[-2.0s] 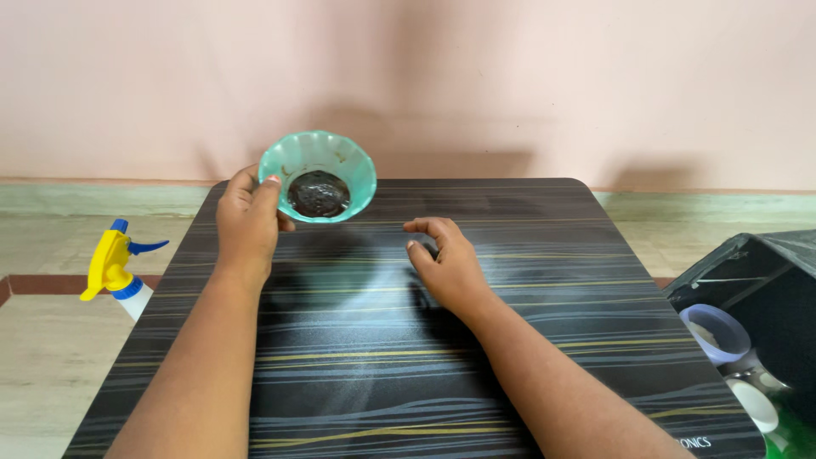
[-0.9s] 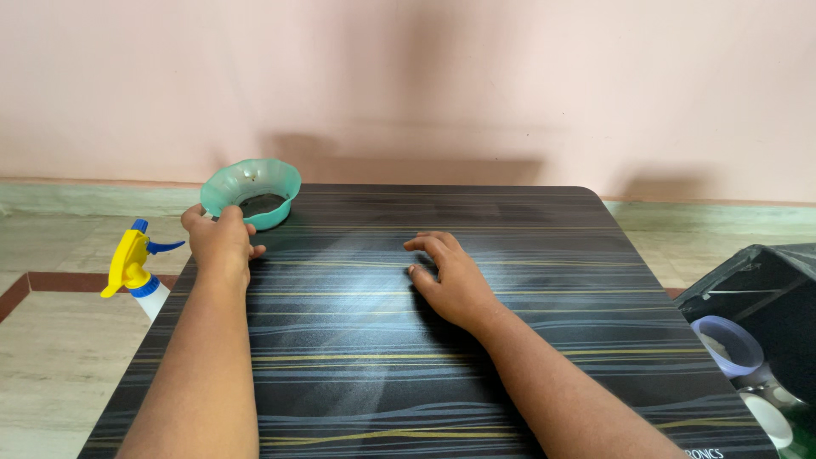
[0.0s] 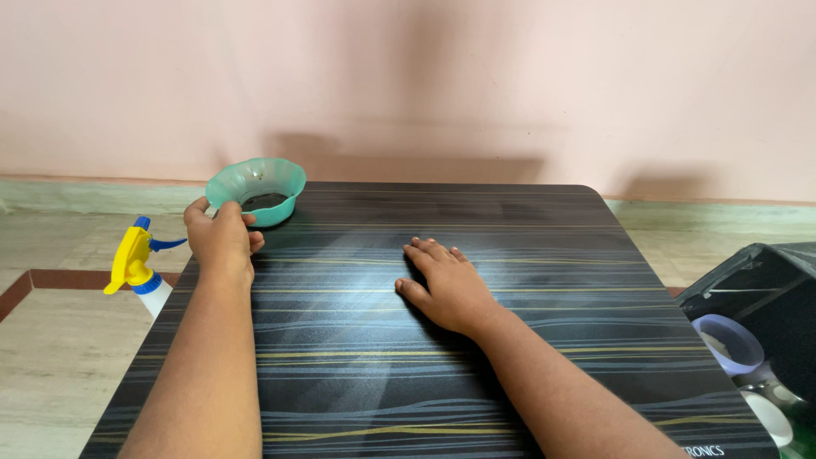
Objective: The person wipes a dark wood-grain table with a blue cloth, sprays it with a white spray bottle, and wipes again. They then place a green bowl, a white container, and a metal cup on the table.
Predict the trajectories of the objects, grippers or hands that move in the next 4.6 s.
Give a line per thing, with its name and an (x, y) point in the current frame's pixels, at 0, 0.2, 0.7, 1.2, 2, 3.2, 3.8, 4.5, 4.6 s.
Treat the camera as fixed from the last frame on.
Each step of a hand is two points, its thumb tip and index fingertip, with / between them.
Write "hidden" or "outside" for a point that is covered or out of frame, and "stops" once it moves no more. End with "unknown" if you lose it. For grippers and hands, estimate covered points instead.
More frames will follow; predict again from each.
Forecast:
left hand: (233, 209)/(213, 198) (233, 210)/(211, 198) (231, 208)/(212, 202) (233, 211)/(211, 202) (234, 212)/(208, 201) (214, 205)/(170, 196) (383, 246)/(383, 223) (400, 263)/(400, 239) (415, 266)/(419, 242)
right hand: (400, 283)/(408, 247) (401, 283)/(409, 248) (400, 284)/(408, 249) (400, 284)/(408, 250) (399, 283)/(406, 249) (400, 281)/(406, 248) (405, 286)/(409, 247) (536, 296)/(545, 258) (535, 296)/(543, 258)

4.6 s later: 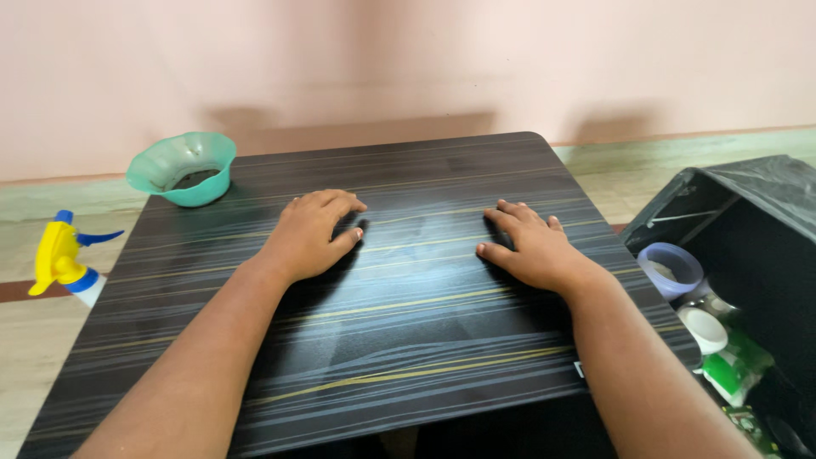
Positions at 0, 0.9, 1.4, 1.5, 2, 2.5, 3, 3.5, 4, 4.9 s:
translucent lilac container with white contents: (669, 272) (669, 272) (669, 272) (669, 272) (669, 272) (669, 262) (669, 262) (651, 295) (657, 285) (723, 253)
left hand: (358, 235)/(361, 210) (449, 237)/(435, 199) (449, 237)/(435, 199) (448, 237)/(435, 199) (445, 239)/(433, 200) (446, 241)/(436, 199) (444, 241)/(433, 200) (446, 243)/(435, 202) stops
right hand: (481, 250)/(489, 212) (584, 243)/(583, 206) (675, 290)/(677, 277) (663, 308)/(665, 294) (656, 321)/(668, 305) (658, 281)/(675, 271) (651, 293)/(671, 282) (655, 331)/(700, 303) (622, 301)/(702, 288) (700, 273)/outside

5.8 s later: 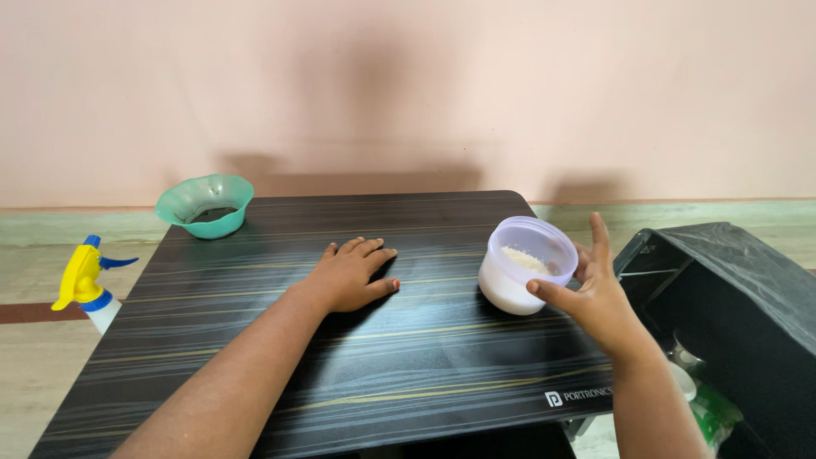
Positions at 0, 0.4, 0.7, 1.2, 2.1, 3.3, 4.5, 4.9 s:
translucent lilac container with white contents: (527, 265) (511, 269) (488, 256) (443, 237) (377, 212) (340, 196) stops
left hand: (397, 284)/(392, 251) (370, 283)/(368, 252) (367, 281)/(365, 253) (367, 282)/(365, 255) (327, 246)/(331, 226) (227, 212)/(216, 216) stops
right hand: (534, 286)/(603, 221) (510, 296)/(561, 222) (489, 281)/(526, 219) (443, 259)/(473, 201) (376, 232)/(405, 180) (342, 228)/(385, 168) (338, 230)/(391, 172) (339, 233)/(391, 174)

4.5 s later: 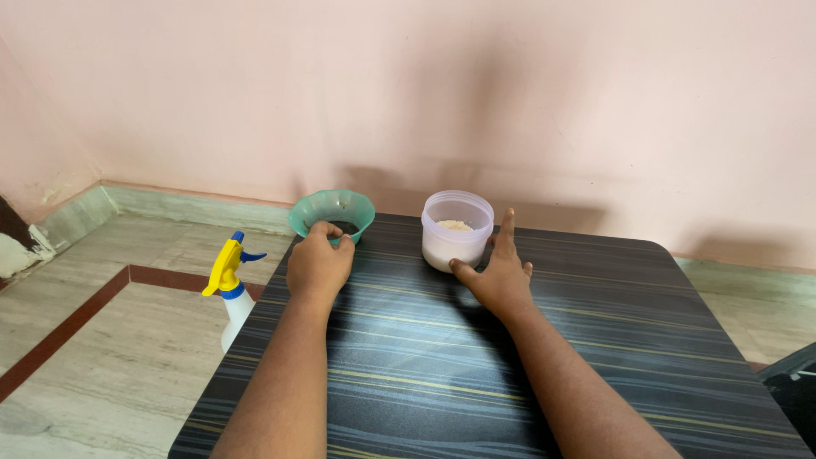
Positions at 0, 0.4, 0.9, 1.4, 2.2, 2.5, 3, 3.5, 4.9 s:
left hand: (346, 238)/(337, 236) (346, 238)/(341, 239) (344, 238)/(343, 236) (342, 237)/(344, 235) (343, 238)/(341, 238) (342, 238)/(341, 237) (344, 240)/(341, 239) (352, 236)/(349, 226) (590, 371)/(581, 309)
right hand: (451, 267)/(516, 212) (451, 271)/(516, 214) (450, 273)/(510, 214) (454, 272)/(508, 214) (453, 272)/(505, 213) (454, 270)/(504, 215) (450, 269)/(481, 246) (454, 275)/(480, 250) (610, 352)/(612, 309)

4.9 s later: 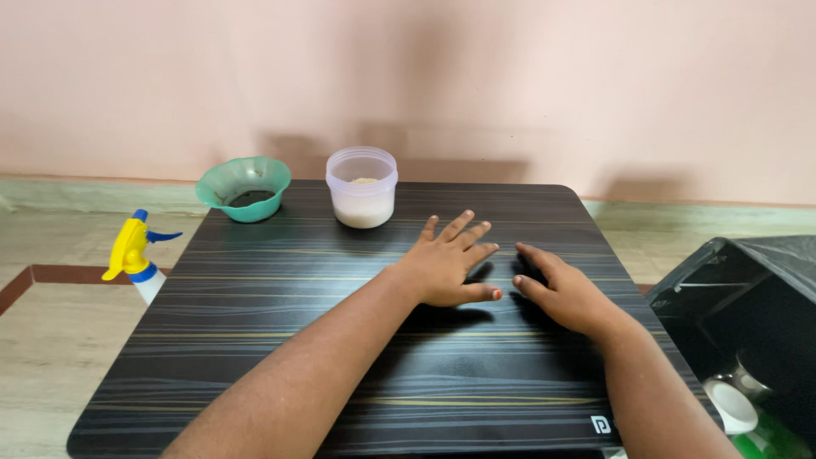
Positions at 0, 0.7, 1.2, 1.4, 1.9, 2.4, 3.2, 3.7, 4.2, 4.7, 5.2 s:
steel mug with red label: (753, 375) (753, 375) (753, 375) (753, 375) (753, 375) (753, 375) (753, 375) (744, 364) (682, 360) (673, 392) outside
right hand: (517, 280)/(520, 243) (708, 411)/(721, 412) (704, 440)/(702, 437) (703, 430)/(690, 421) (698, 417)/(701, 416) (693, 424)/(682, 417) (718, 371)/(710, 367) (703, 350)/(691, 349) (654, 367)/(648, 366) (669, 436)/(668, 424) outside

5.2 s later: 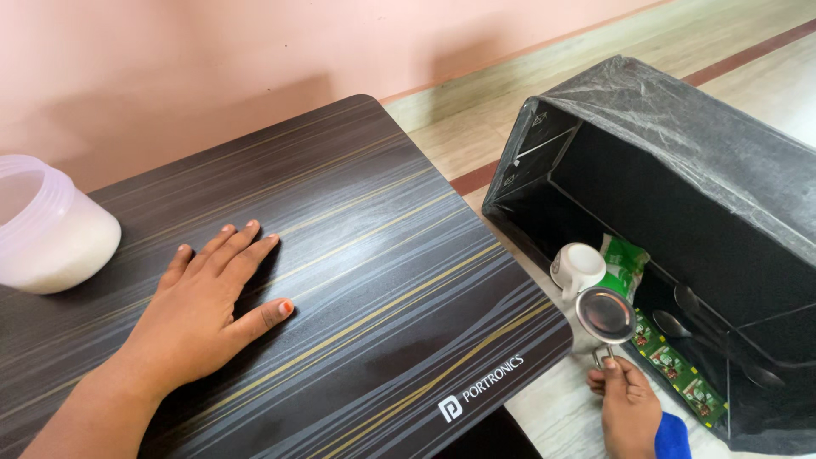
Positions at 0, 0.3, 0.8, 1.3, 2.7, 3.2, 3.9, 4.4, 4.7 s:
steel mug with red label: (603, 317) (605, 315) (604, 315) (607, 318) (583, 312) (579, 282) (541, 193) (470, 190) (441, 208)
left hand: (288, 307)/(273, 235) (289, 309)/(273, 236) (289, 308)/(272, 237) (290, 309)/(272, 237) (265, 306)/(264, 257) (227, 327)/(231, 274) (175, 363)/(171, 293) (170, 365)/(166, 294) (167, 368)/(163, 296)
right hand: (609, 361)/(601, 360) (611, 351)/(603, 349) (618, 354)/(587, 353) (593, 351)/(581, 344) (593, 355)/(579, 342) (611, 322)/(593, 313) (589, 230)/(579, 225) (528, 203)/(515, 200) (497, 206)/(485, 202)

